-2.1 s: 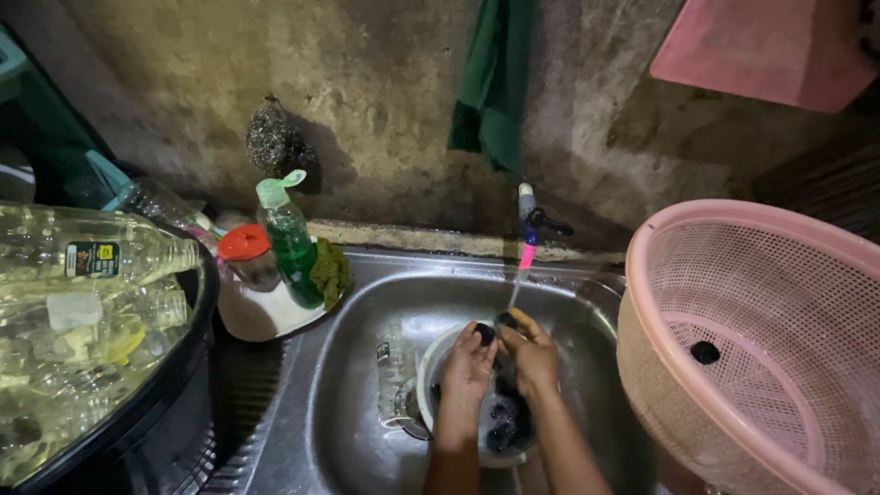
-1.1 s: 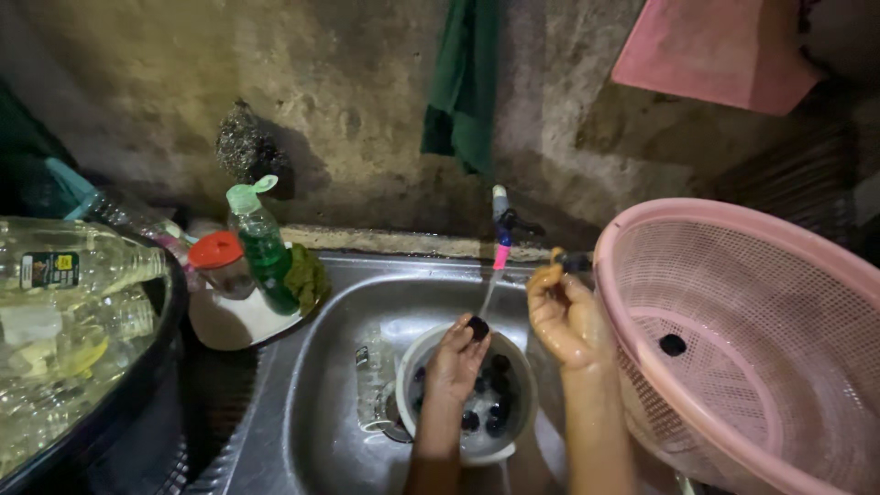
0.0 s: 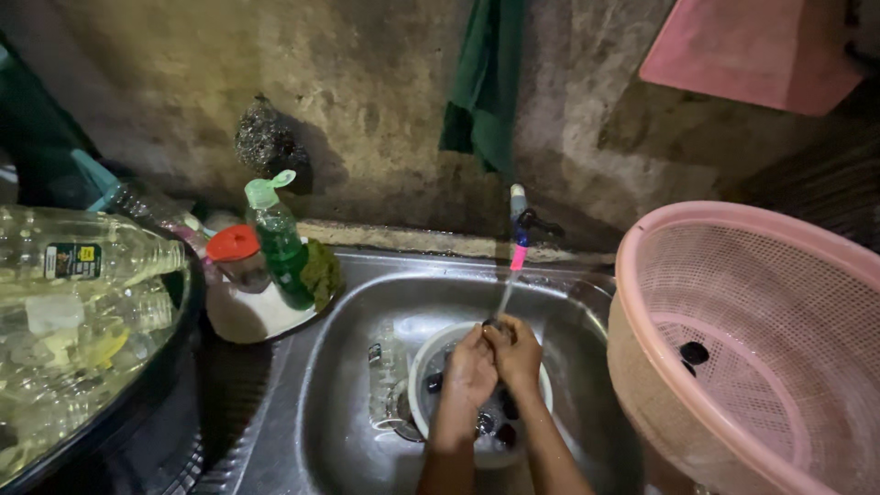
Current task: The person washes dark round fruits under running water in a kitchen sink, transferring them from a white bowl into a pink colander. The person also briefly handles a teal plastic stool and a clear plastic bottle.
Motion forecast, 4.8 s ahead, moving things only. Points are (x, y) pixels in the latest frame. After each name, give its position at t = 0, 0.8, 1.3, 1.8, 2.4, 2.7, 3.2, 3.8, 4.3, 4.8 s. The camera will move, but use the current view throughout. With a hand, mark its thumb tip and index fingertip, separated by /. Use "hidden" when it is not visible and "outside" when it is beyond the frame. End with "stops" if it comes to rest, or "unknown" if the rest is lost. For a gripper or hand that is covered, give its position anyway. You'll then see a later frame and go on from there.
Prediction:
small round black cap: (492, 327) (501, 328) (546, 290) (745, 406) stops
small round black cap: hidden hidden hidden hidden (498, 361) (488, 337) (493, 330) stops
left hand: (477, 329)/(492, 328) (471, 329)/(482, 324) (472, 329)/(481, 324) (469, 329)/(480, 324) (464, 331)/(464, 335) (472, 336)/(477, 335) (471, 333)/(481, 327) stops
right hand: (489, 329)/(500, 318) (509, 318)/(505, 316) (569, 290)/(550, 281) (607, 281)/(592, 262) (494, 363)/(501, 344) (497, 337)/(498, 329) (494, 340)/(497, 321) stops

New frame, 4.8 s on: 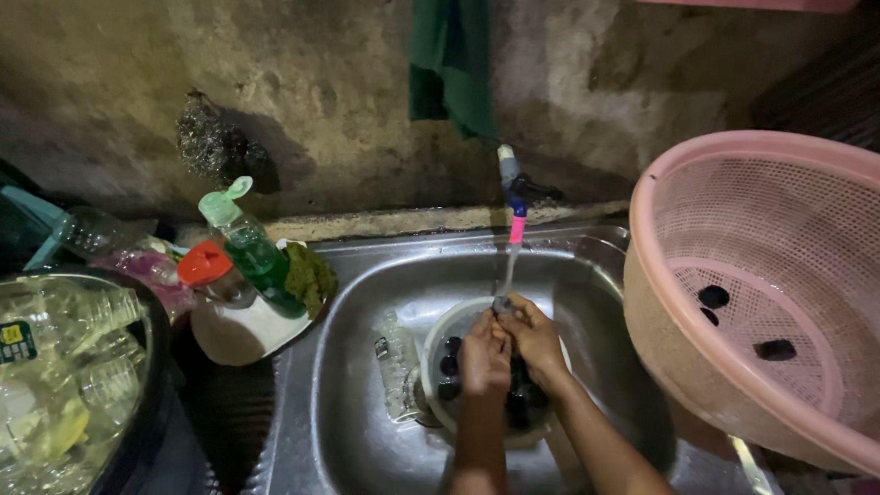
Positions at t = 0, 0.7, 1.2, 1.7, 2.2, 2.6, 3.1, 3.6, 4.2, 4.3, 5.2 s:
small round black cap: (502, 305) (495, 320) (496, 314) (496, 319) (498, 315) (494, 332) (486, 329) (495, 316) (514, 322) (516, 326) (751, 374)
left hand: (485, 314)/(493, 313) (483, 322)/(495, 328) (475, 318)/(489, 308) (463, 321)/(474, 310) (471, 311)/(482, 306) (482, 333)/(492, 327) (470, 312)/(481, 312) (478, 310)/(494, 305) (469, 306)/(480, 300) (467, 305)/(477, 301) (464, 301)/(467, 291)
right hand: (504, 317)/(504, 299) (509, 325)/(504, 314) (503, 323)/(504, 305) (503, 329)/(502, 312) (505, 322)/(502, 307) (501, 330)/(498, 321) (495, 339)/(491, 322) (504, 321)/(501, 305) (505, 328)/(511, 313) (508, 332)/(514, 315) (707, 342)/(706, 319)

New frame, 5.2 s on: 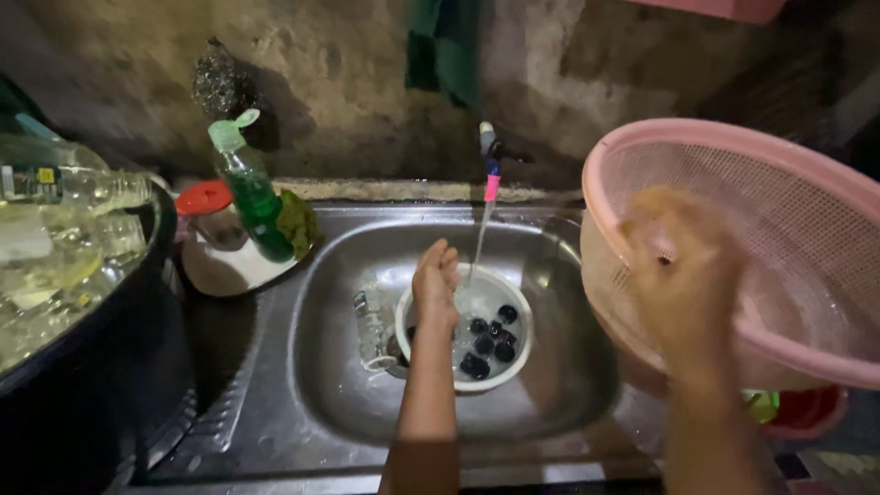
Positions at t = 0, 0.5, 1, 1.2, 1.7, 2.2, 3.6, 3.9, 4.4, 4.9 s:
small round black cap: hidden hidden (456, 299) (460, 291) (477, 283) (472, 280) (509, 273) (652, 192) (729, 305) hidden
small round black cap: hidden hidden (437, 309) (446, 304) (456, 292) (456, 306) hidden hidden hidden hidden
left hand: (442, 253)/(446, 248) (441, 342)/(444, 324) (435, 296)/(439, 291) (439, 299)/(442, 296) (446, 288)/(452, 283) (449, 289)/(449, 280) (470, 263)/(476, 253) (557, 218)/(555, 200) (688, 237)/(688, 205) (473, 282)/(470, 276)
right hand: (633, 237)/(632, 218) (470, 331)/(465, 317) (463, 297)/(462, 285) (459, 299)/(468, 277) (489, 277)/(482, 275) (473, 291)/(474, 273) (516, 279)/(518, 258) (663, 213)/(659, 190) (771, 235)/(763, 202) (505, 307)/(496, 301)

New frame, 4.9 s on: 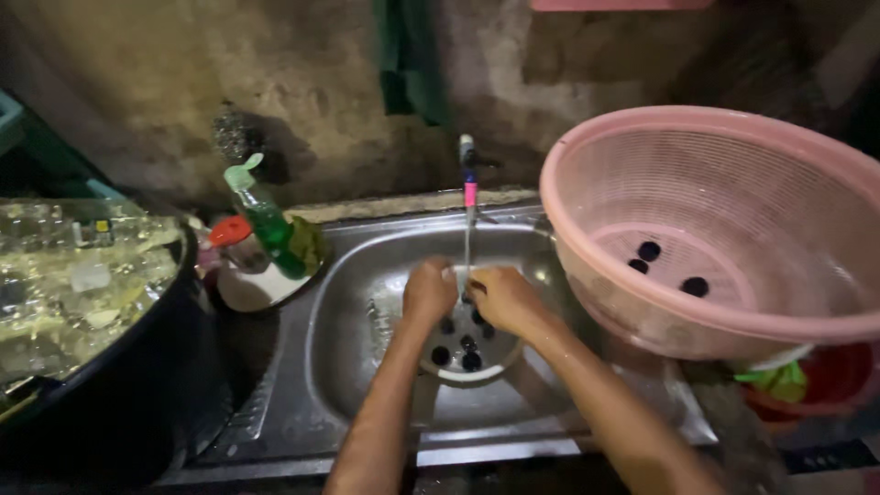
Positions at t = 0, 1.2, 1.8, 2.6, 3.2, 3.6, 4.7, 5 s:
small round black cap: hidden (470, 295) (463, 290) (470, 268) (619, 188) (650, 208) hidden hidden
left hand: (453, 272)/(452, 267) (457, 292)/(465, 291) (457, 289)/(468, 286) (468, 277)/(470, 257) (606, 201)/(609, 170) (633, 218)/(643, 191) (455, 348)/(453, 340) (453, 324)/(453, 328)
right hand: (477, 289)/(470, 284) (468, 304)/(465, 284) (468, 288)/(467, 285) (473, 274)/(477, 264) (624, 193)/(625, 181) (658, 216)/(661, 201) (469, 338)/(472, 329) (463, 326)/(460, 317)

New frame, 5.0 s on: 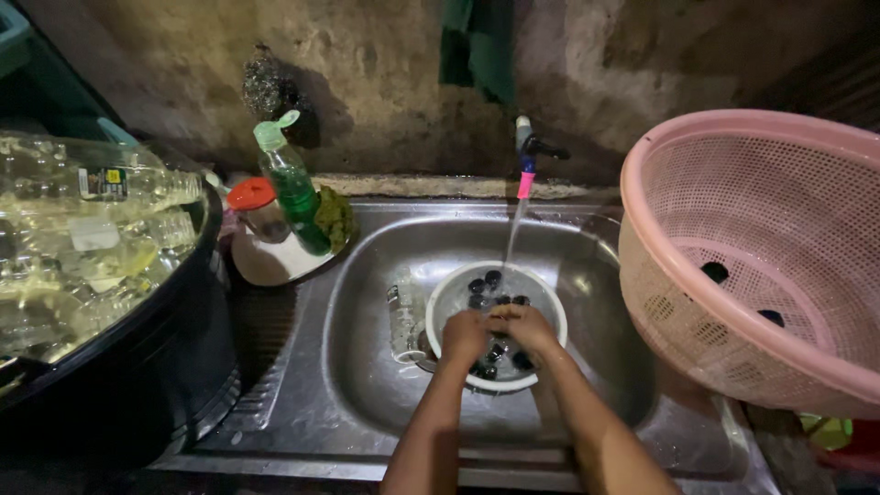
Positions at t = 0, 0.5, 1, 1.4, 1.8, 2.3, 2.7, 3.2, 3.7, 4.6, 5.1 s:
small round black cap: hidden hidden hidden hidden (509, 298) (500, 324) (509, 303) (579, 310) (752, 234) hidden hidden
left hand: (483, 323)/(482, 327) (492, 331)/(481, 316) (495, 333)/(480, 321) (483, 359)/(483, 348) (491, 318)/(480, 303) (481, 330)/(479, 322) (470, 352)/(467, 345) (458, 360)/(460, 357) (464, 365)/(468, 361) (480, 376)/(476, 370) (468, 370)/(480, 348)
right hand: (494, 327)/(491, 316) (495, 331)/(502, 308) (495, 320)/(509, 312) (508, 340)/(508, 325) (501, 314)/(509, 293) (497, 331)/(495, 312) (512, 317)/(499, 297) (574, 320)/(563, 293) (720, 259)/(731, 211) (514, 358)/(514, 351) (497, 362)/(496, 343)

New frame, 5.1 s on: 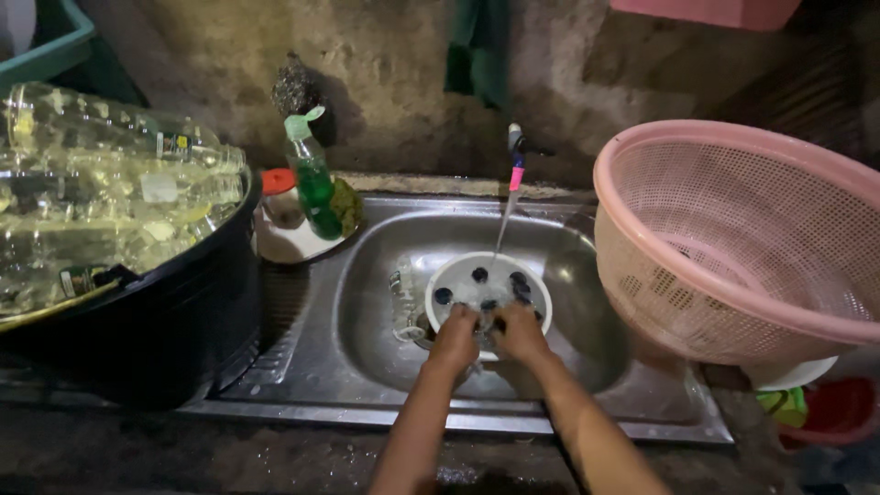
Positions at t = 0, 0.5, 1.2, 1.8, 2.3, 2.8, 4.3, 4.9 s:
small round black cap: hidden hidden hidden hidden hidden hidden (523, 315) (502, 326)
left hand: (468, 335)/(478, 316) (472, 340)/(478, 334) (482, 337)/(475, 330) (473, 328)/(479, 313) (474, 299)/(472, 295) (474, 306)/(469, 286) (479, 310)/(471, 300) (487, 340)/(477, 339)
right hand: (494, 332)/(492, 316) (495, 327)/(492, 312) (496, 323)/(492, 310) (498, 321)/(492, 308) (510, 288)/(498, 284) (500, 302)/(508, 282) (524, 292)/(522, 272) (500, 334)/(502, 313)

